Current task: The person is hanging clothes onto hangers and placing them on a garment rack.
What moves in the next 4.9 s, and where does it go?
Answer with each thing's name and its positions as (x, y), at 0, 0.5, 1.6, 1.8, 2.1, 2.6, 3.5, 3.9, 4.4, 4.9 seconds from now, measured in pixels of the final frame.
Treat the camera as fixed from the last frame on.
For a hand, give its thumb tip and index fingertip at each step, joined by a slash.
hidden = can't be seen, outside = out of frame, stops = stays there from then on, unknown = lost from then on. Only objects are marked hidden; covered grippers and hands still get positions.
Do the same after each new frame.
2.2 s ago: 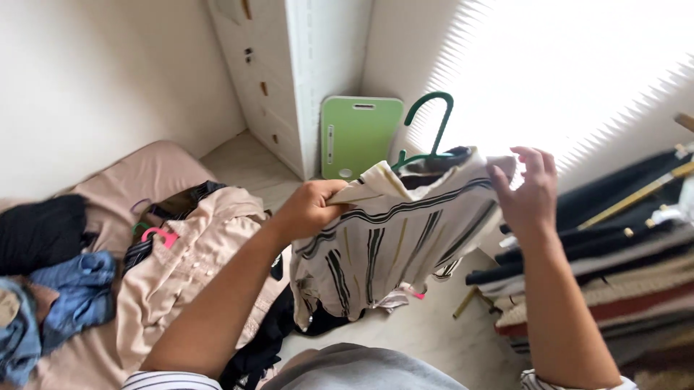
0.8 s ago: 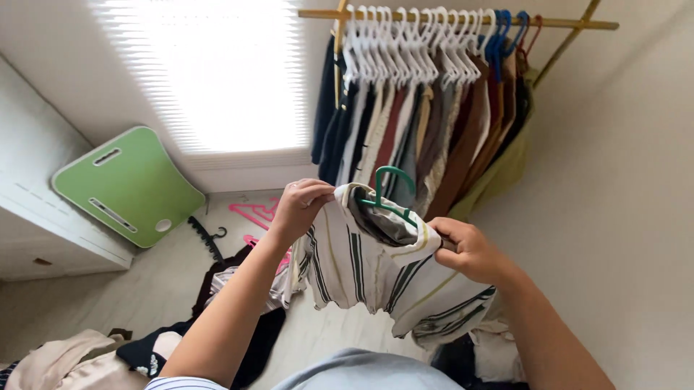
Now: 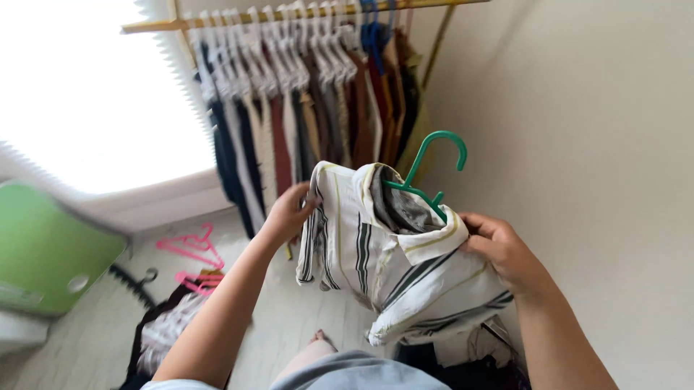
white striped shirt: (396, 255) (459, 224) (493, 194) (519, 193) (555, 174) (541, 138) (448, 108) (436, 104) (433, 114) (424, 95)
green plastic hanger: (407, 186) (489, 139) (534, 148) (536, 143) (571, 115) (566, 82) (444, 42) (420, 39) (409, 48) (408, 54)
left hand: (319, 202)/(315, 186) (415, 211)/(426, 202) (444, 141)/(465, 133) (453, 129)/(458, 123) (437, 111)/(415, 105) (432, 135)/(410, 118) (429, 136)/(416, 118) (434, 140)/(417, 121) (450, 112)/(430, 100) (444, 120)/(436, 115)
right hand: (461, 242)/(443, 224) (504, 204)/(516, 163) (558, 179)/(558, 173) (578, 178)/(558, 157) (610, 156)/(594, 139) (588, 123)/(582, 104) (457, 77)/(454, 62) (433, 75)/(430, 61) (418, 88)/(416, 73) (427, 127)/(427, 109)

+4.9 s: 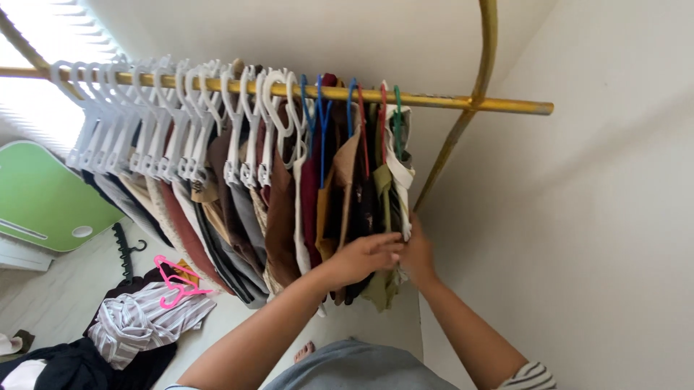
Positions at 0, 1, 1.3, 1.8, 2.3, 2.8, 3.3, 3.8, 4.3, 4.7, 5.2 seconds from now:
white striped shirt: (401, 195) (398, 207) (392, 205) (392, 203) (386, 206) (398, 213) (393, 210) (412, 202) (397, 233) (433, 189) (433, 189)
green plastic hanger: (398, 130) (407, 135) (410, 136) (402, 129) (394, 128) (406, 129) (406, 136) (418, 136) (411, 127) (425, 120) (425, 120)
left hand: (392, 260)/(398, 236) (393, 255)/(391, 256) (379, 252)/(379, 243) (385, 256)/(381, 255) (383, 259)/(379, 262) (393, 256)/(392, 263) (386, 263)/(384, 264) (382, 272)/(385, 255) (347, 269)/(346, 239) (277, 300)/(272, 271) (225, 344)/(221, 321)
right hand: (399, 234)/(411, 207) (406, 198)/(410, 179) (422, 127)/(423, 125) (382, 122)/(382, 119) (375, 114)/(383, 99) (431, 103)/(430, 100) (389, 111)/(392, 104) (416, 120)/(407, 110) (391, 179)/(400, 154) (307, 239)/(308, 209) (304, 225)/(307, 197)

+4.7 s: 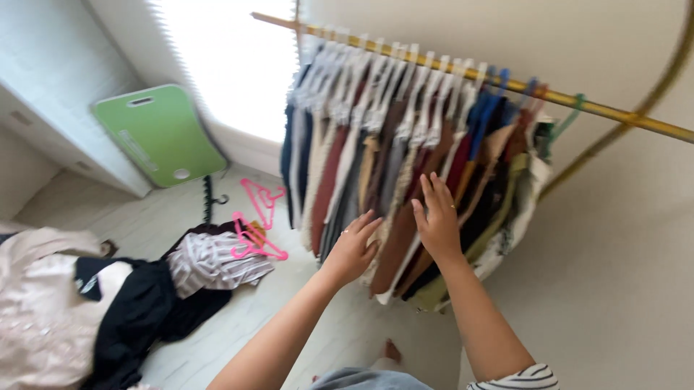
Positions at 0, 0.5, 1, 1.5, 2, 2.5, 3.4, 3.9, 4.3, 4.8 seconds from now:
brown garment: (407, 222) (407, 222) (418, 218) (413, 200) (405, 209) (407, 207) (404, 214) (414, 223) (416, 201) (416, 201)
cream patterned garment: (396, 200) (396, 200) (396, 200) (390, 174) (384, 174) (386, 174) (387, 177) (389, 187) (388, 195) (388, 195)
left hand: (377, 244)/(380, 219) (325, 268)/(325, 249) (380, 229)/(390, 216) (400, 183)/(399, 177) (397, 185)/(393, 186) (396, 194)/(396, 190) (391, 206)/(395, 198) (394, 233)/(393, 228) (374, 229)/(380, 223) (291, 246)/(288, 228)
right hand: (414, 202)/(422, 177) (403, 195)/(414, 172) (436, 185)/(452, 166) (422, 184)/(446, 161) (409, 187)/(417, 171) (408, 186)/(426, 160) (402, 218)/(406, 205) (414, 225)/(417, 227) (387, 228)/(395, 231) (318, 231)/(313, 213)

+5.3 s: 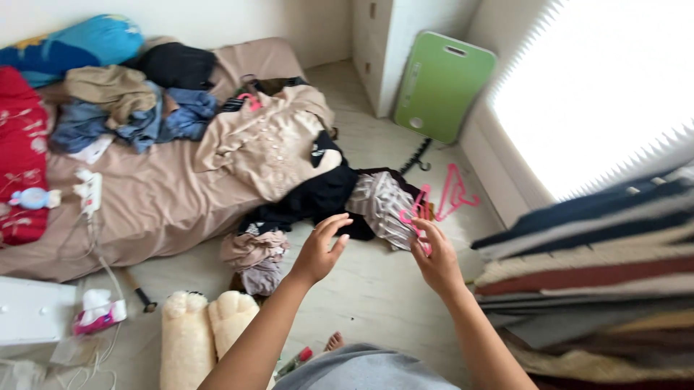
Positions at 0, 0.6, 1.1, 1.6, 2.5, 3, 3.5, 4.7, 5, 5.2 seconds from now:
black pinstriped shirt: (233, 104) (233, 104) (233, 104) (233, 104) (233, 104) (233, 104) (272, 76) (244, 81) (244, 76) (257, 87)
green plastic hanger: hidden hidden hidden hidden (221, 86) (221, 86) (221, 86) (228, 86) (232, 74) (243, 82)
beige buttoned blouse on a pink hanger: (271, 141) (271, 141) (271, 141) (271, 141) (271, 141) (271, 141) (274, 144) (290, 165) (346, 227) (346, 227)
left hand: (347, 237)/(350, 221) (276, 199)/(274, 185) (262, 140)/(255, 124) (239, 128)/(230, 115) (221, 136)/(213, 126) (226, 143)/(218, 135) (232, 145)/(223, 131) (263, 184)/(258, 169) (249, 154)/(229, 137) (245, 130)/(225, 120)
right hand: (411, 239)/(415, 219) (339, 188)/(340, 170) (320, 127)/(320, 107) (302, 105)/(302, 87) (271, 112)/(270, 100) (286, 115)/(281, 103) (269, 114)/(272, 98) (275, 93)/(270, 89) (287, 83)/(279, 76) (290, 72)/(280, 66)

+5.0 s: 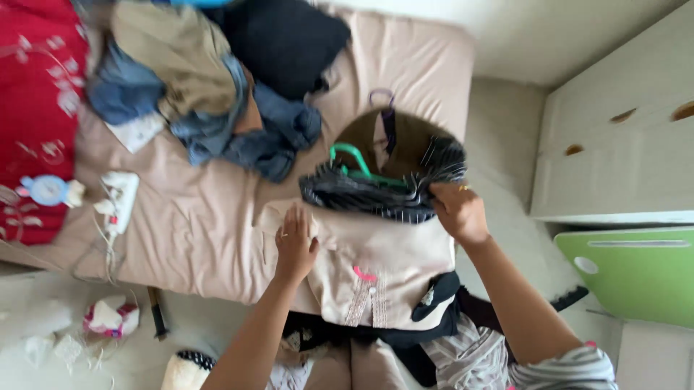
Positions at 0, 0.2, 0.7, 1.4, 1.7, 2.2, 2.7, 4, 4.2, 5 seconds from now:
black pinstriped shirt: (385, 193) (402, 246) outside hidden hidden hidden hidden hidden hidden hidden
green plastic hanger: (367, 174) (376, 206) (500, 291) outside outside outside outside outside outside hidden
left hand: (317, 240)/(304, 205) (332, 223)/(313, 193) (348, 262)/(329, 236) (471, 280)/(502, 275) (460, 298)/(470, 298) outside outside outside outside outside
right hand: (436, 201)/(433, 187) (461, 227)/(456, 214) (596, 324)/(606, 304) outside outside outside outside outside outside outside

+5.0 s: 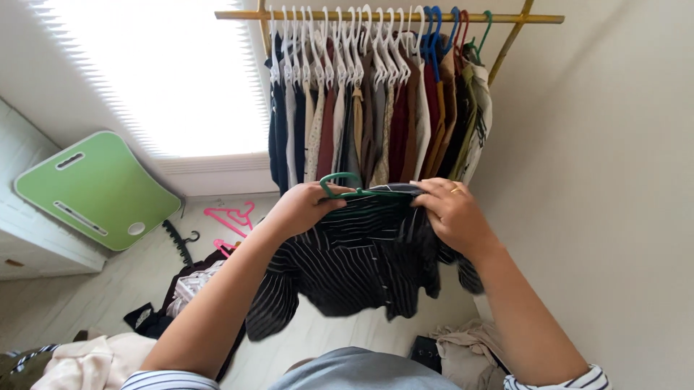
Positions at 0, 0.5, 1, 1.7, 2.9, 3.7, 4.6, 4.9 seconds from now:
black pinstriped shirt: (363, 255) (330, 240) (319, 216) (304, 227) (464, 205) (440, 181) (430, 179) (428, 175)
green plastic hanger: (361, 194) (345, 183) (291, 186) (294, 194) (410, 130) (396, 110) (379, 137) (400, 138)
left hand: (345, 204)/(354, 192) (324, 191)/(327, 180) (272, 192)/(279, 179) (265, 201)/(265, 200) (404, 146)/(412, 141) (383, 112)/(386, 101) (376, 142)/(395, 125) (403, 140)/(416, 128)
right hand: (425, 208)/(417, 202) (405, 176)/(413, 156) (393, 185)/(380, 181) (371, 173)/(370, 174) (464, 153)/(454, 151) (463, 135)/(454, 134) (446, 119)/(443, 119) (451, 126)/(447, 119)

